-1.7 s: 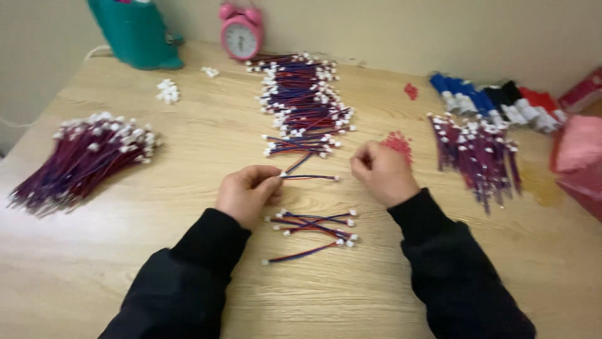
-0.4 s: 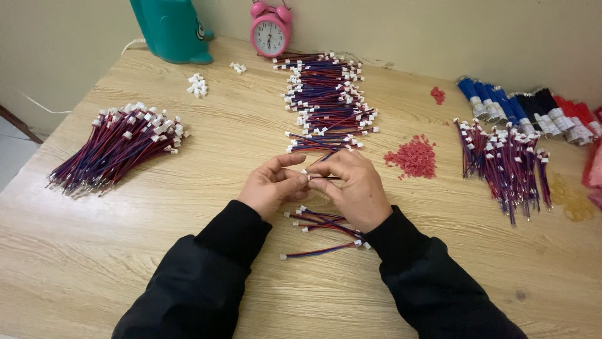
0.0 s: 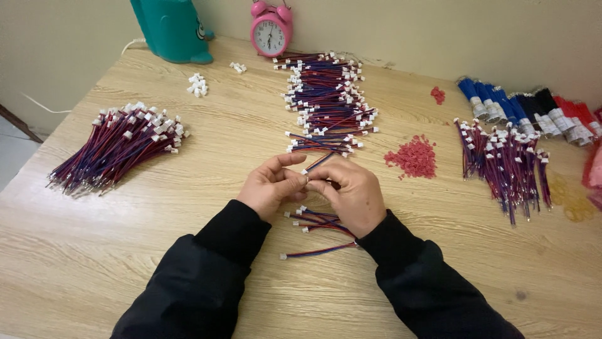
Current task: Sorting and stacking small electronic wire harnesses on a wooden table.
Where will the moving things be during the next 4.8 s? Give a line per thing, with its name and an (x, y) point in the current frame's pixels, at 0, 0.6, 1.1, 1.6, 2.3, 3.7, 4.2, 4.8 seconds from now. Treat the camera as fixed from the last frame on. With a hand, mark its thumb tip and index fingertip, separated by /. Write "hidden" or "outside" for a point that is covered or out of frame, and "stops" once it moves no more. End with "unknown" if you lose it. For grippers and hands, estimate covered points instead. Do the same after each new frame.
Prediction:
red and blue wire harness with white plugs: (331, 183) (333, 185) (340, 215) stops
red and blue wire harness with white plugs: hidden hidden (319, 148) (319, 148) (322, 156) (335, 171) (335, 172) (326, 168)
left hand: (307, 181)/(302, 159) (312, 185)/(310, 159) (307, 205)/(310, 191) (297, 182)/(299, 171) (291, 160)/(290, 152) (300, 175)/(301, 168) (300, 176)/(302, 167) (296, 169)/(299, 163)
right hand: (305, 182)/(305, 178) (315, 188)/(310, 179) (350, 164)/(346, 157) (340, 151)/(342, 147) (347, 158)/(343, 152) (407, 184)/(407, 179) (401, 175)/(402, 175) (335, 170)/(335, 158)

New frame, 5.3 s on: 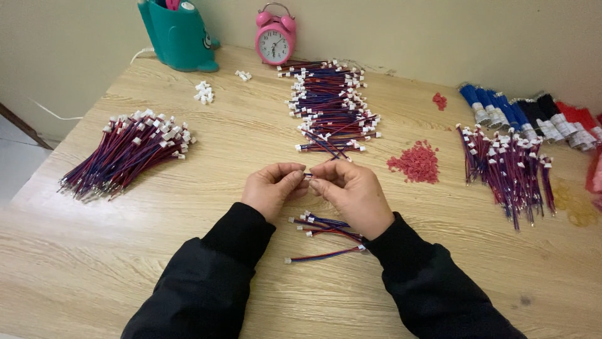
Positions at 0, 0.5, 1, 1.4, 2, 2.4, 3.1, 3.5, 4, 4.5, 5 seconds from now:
red and blue wire harness with white plugs: (322, 176) (327, 177) (330, 175) (330, 182) (333, 182) (333, 184) (335, 188) (341, 210) stops
red and blue wire harness with white plugs: hidden hidden hidden (327, 147) (327, 147) (327, 147) (327, 147) (327, 147) (327, 147) (332, 164) (359, 164)
left hand: (299, 174)/(301, 168) (303, 175)/(299, 165) (304, 177)/(300, 165) (304, 179)/(300, 165) (303, 178)/(297, 161) (307, 179)/(303, 164) (315, 184)/(315, 167) (301, 183)/(303, 167) (298, 178)/(299, 164) (291, 162)/(293, 155) (303, 172)/(299, 166)
right hand: (312, 184)/(312, 172) (308, 178)/(307, 170) (308, 181)/(312, 172) (306, 182)/(307, 178) (313, 180)/(308, 173) (315, 182)/(311, 176) (316, 188)/(314, 182) (347, 174)/(346, 167) (339, 159)/(347, 156) (356, 182)/(365, 175) (370, 186)/(375, 178)

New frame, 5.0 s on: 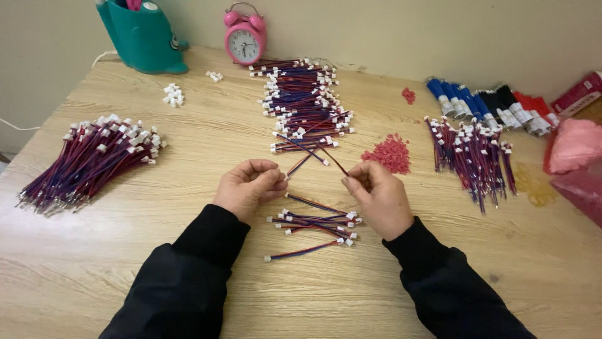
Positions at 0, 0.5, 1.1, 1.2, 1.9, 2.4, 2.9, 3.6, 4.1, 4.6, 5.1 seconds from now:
red and blue wire harness with white plugs: (320, 205) (320, 205) (308, 208) (300, 221) (306, 220) stops
red and blue wire harness with white plugs: (333, 159) (316, 175) (304, 158) (303, 160) (310, 165) (312, 165) (309, 164) (312, 169) (312, 169) (314, 169) (311, 182)
small bunch of red and blue wire harnesses: (313, 229) (313, 229) (307, 231) (301, 242) (309, 242) stops
left hand: (279, 171)/(276, 166) (276, 168)/(282, 167) (266, 168)/(267, 164) (266, 168)/(268, 165) (272, 171)/(274, 166) (275, 173)/(276, 166) (275, 173)/(277, 166) (281, 175)/(278, 163) (282, 174)/(278, 163) (282, 175)/(279, 164) (286, 179)/(283, 164)
right hand: (346, 180)/(351, 173) (340, 183)/(347, 178) (304, 233)/(308, 215) (303, 237)/(305, 221) (382, 186)/(376, 180) (372, 171)/(373, 169) (299, 178)/(296, 173) (290, 182)/(288, 171) (289, 184)/(287, 173) (291, 186)/(288, 174) (292, 180)/(290, 174)

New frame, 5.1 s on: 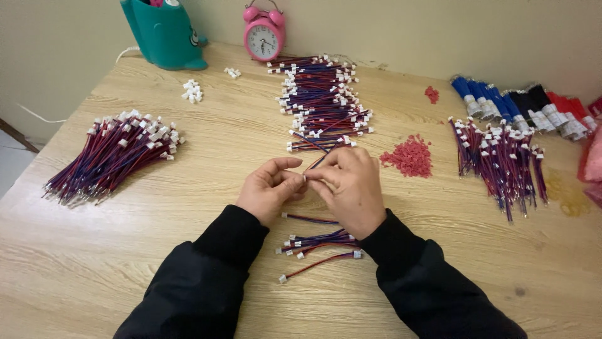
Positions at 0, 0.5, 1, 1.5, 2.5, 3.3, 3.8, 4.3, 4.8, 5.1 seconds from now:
red and blue wire harness with white plugs: (327, 183) (331, 184) (329, 187) (335, 181) (347, 207) (347, 207) (337, 215) stops
red and blue wire harness with white plugs: (314, 144) (314, 144) (314, 144) (314, 144) (312, 144) (324, 167) (310, 160) (321, 173) stops
left hand: (301, 178)/(298, 163) (302, 181)/(300, 164) (301, 180)/(300, 164) (302, 181)/(301, 161) (311, 196)/(310, 189) (290, 165)/(292, 163) (288, 167)/(284, 168) (290, 170)/(290, 164) stops
right hand: (309, 180)/(307, 175) (308, 184)/(308, 177) (306, 183)/(303, 179) (311, 185)/(307, 177) (328, 156)/(326, 149) (347, 169)/(346, 166) (347, 215)/(346, 207) (397, 178)/(385, 169) (378, 180)/(386, 179) (379, 179)/(380, 175)

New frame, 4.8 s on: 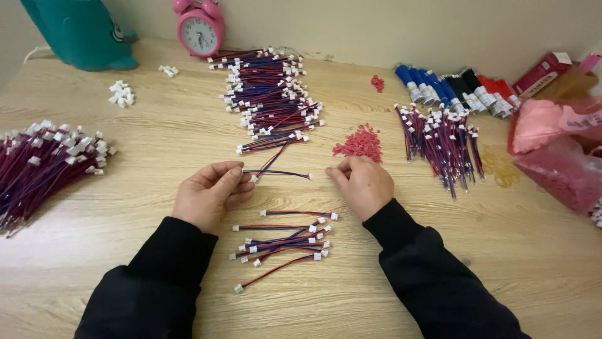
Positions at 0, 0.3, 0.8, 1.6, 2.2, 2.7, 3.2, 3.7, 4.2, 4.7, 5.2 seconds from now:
left hand: (239, 171)/(241, 165) (240, 171)/(241, 166) (242, 172)/(243, 167) (241, 172)/(244, 167) (241, 170)/(242, 167) (244, 172)/(239, 162) (252, 176)/(246, 163) stops
right hand: (332, 172)/(340, 171) (333, 171)/(333, 167) (334, 171)/(339, 172) (327, 152)/(331, 153) (275, 162)/(272, 151) (261, 176)/(257, 163) (254, 180)/(247, 175) (253, 181)/(253, 174) (256, 183)/(252, 181) (255, 182)/(251, 174) (257, 183)/(255, 168)

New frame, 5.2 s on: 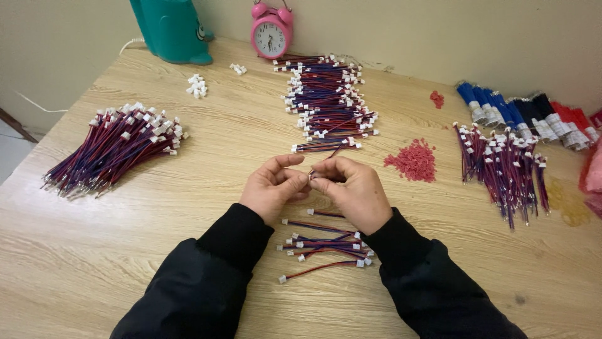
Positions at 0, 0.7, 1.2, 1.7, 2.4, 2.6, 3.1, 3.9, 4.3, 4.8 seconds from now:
red and blue wire harness with white plugs: (334, 178) (334, 182) (336, 185) (341, 204) (335, 209) stops
red and blue wire harness with white plugs: (330, 156) (330, 156) (330, 156) (326, 161) (319, 163) (320, 165) (319, 169) (327, 167) (331, 172) (332, 172)
left hand: (308, 176)/(302, 160) (305, 178)/(301, 160) (309, 182)/(306, 163) (308, 192)/(308, 186) (294, 168)/(290, 158) (293, 168)/(296, 162) (288, 169)/(291, 162) (300, 177)/(299, 169) stops
right hand: (312, 182)/(312, 168) (313, 183)/(309, 175) (314, 187)/(311, 179) (344, 159)/(340, 152) (327, 161)/(334, 158) (331, 167)/(336, 162) (348, 158)/(342, 148) (406, 183)/(399, 180) (405, 179)/(406, 176) (403, 176)/(403, 171)

